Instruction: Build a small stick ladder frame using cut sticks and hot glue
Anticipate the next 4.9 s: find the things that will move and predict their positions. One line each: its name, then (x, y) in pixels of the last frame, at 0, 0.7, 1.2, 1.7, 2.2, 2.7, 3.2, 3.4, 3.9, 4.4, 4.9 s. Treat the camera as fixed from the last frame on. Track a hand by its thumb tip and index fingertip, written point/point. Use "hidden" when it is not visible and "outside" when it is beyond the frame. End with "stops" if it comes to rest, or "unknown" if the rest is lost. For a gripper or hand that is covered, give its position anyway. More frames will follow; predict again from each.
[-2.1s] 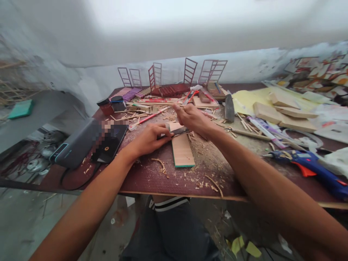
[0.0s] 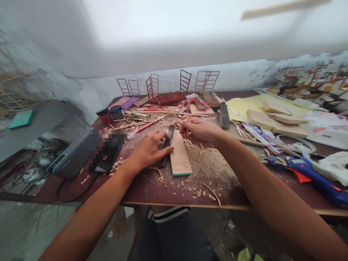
metal knife blade: (167, 142) (168, 149) (169, 149) (168, 148) (169, 152) (173, 149) (166, 137) (169, 141) (150, 135) stops
thin wooden board with green edge: (179, 155) (179, 155) (179, 155) (179, 155) (179, 155) (179, 155) (179, 155) (179, 155) (171, 142) (176, 146) (173, 145)
short thin wooden stick: (184, 128) hidden hidden hidden hidden hidden hidden hidden hidden hidden (212, 111)
left hand: (173, 149)/(169, 142) (174, 152)/(177, 151) (174, 151)/(177, 152) (174, 151)/(177, 151) (174, 152)/(177, 152) (174, 152)/(177, 151) (166, 144)/(168, 137) (179, 147)/(181, 137) (183, 166)/(183, 160) (180, 145)/(179, 143) (205, 142)/(202, 139)
right hand: (176, 120)/(180, 132) (175, 108)/(179, 132) (171, 114)/(178, 134) (170, 113)/(179, 134) (172, 113)/(178, 134) (173, 112)/(180, 132) (212, 81)/(207, 109) (212, 83)/(205, 110) (183, 127)/(192, 131) (191, 123)/(188, 127) (208, 103)/(206, 105)

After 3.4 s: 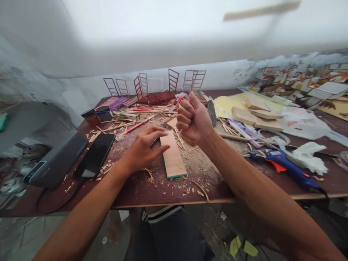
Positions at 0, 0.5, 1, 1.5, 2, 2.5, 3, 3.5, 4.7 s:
metal knife blade: (156, 141) (134, 137) stops
thin wooden board with green edge: (173, 155) (159, 142) (160, 145) stops
thick wooden block with a knot: (174, 124) (174, 124) (174, 124) (191, 135) (188, 157) (185, 158) stops
short thin wooden stick: hidden hidden hidden (197, 100) (194, 111) (175, 126) (172, 125) stops
short thin wooden stick: hidden hidden hidden (199, 109) (200, 100) (184, 112) (185, 116) (178, 117) (174, 140)
left hand: (168, 146)/(169, 135) (173, 164)/(173, 158) (168, 144)/(168, 142) (193, 140)/(191, 137) (198, 162)/(192, 159) (178, 130)/(176, 132) (173, 133)/(170, 134) (172, 134)/(171, 134) (175, 137)/(171, 136)
right hand: (195, 81)/(191, 108) (172, 126)/(181, 129) (179, 122)/(178, 126) (195, 101)/(194, 103) (192, 99)/(193, 101) (172, 110)/(172, 109) (184, 96)/(186, 119) (178, 110)/(190, 122) (182, 134)/(183, 138)

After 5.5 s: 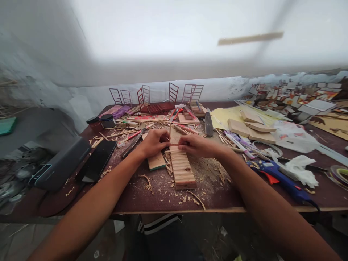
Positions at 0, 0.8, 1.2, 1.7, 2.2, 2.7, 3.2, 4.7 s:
short thin wooden stick: (176, 145) (179, 141) (183, 130) (185, 134) (185, 134) (184, 135) (184, 134) (211, 142)
right hand: (179, 146)/(182, 148) (186, 143)/(187, 144) (181, 135)/(187, 135) (181, 140)/(186, 142) (181, 143)/(186, 146) (180, 144)/(186, 148) (181, 145)/(186, 147) (212, 141)/(215, 142)

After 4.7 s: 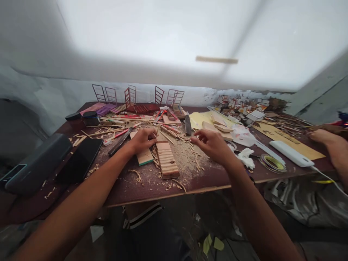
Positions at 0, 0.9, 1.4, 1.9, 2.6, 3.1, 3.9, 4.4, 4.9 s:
blue hot glue gun: hidden (247, 155) (237, 158) (192, 131) (182, 136) stops
short thin wooden stick: (157, 133) (160, 132) (158, 133) (153, 126) (152, 123) (153, 125) (153, 125) (154, 126) (153, 128)
left hand: (156, 141)/(156, 141) (158, 141)/(158, 141) (159, 140)/(156, 143) (154, 131)/(152, 136) (154, 132)/(152, 134) (154, 133)/(153, 134) stops
right hand: (192, 137)/(194, 139) (243, 169)/(256, 164) (218, 164)/(216, 164) (185, 138)/(187, 140) (175, 142)/(181, 147) stops

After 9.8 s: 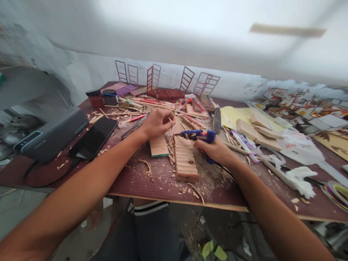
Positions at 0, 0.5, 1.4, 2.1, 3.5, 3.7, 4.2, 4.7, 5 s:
short thin wooden stick: (175, 115) (175, 115) (175, 115) (175, 114) (181, 122) stops
left hand: (175, 123)/(173, 125) (174, 123)/(173, 124) (175, 122)/(173, 124) (175, 123)/(173, 125) (180, 127)/(177, 131) stops

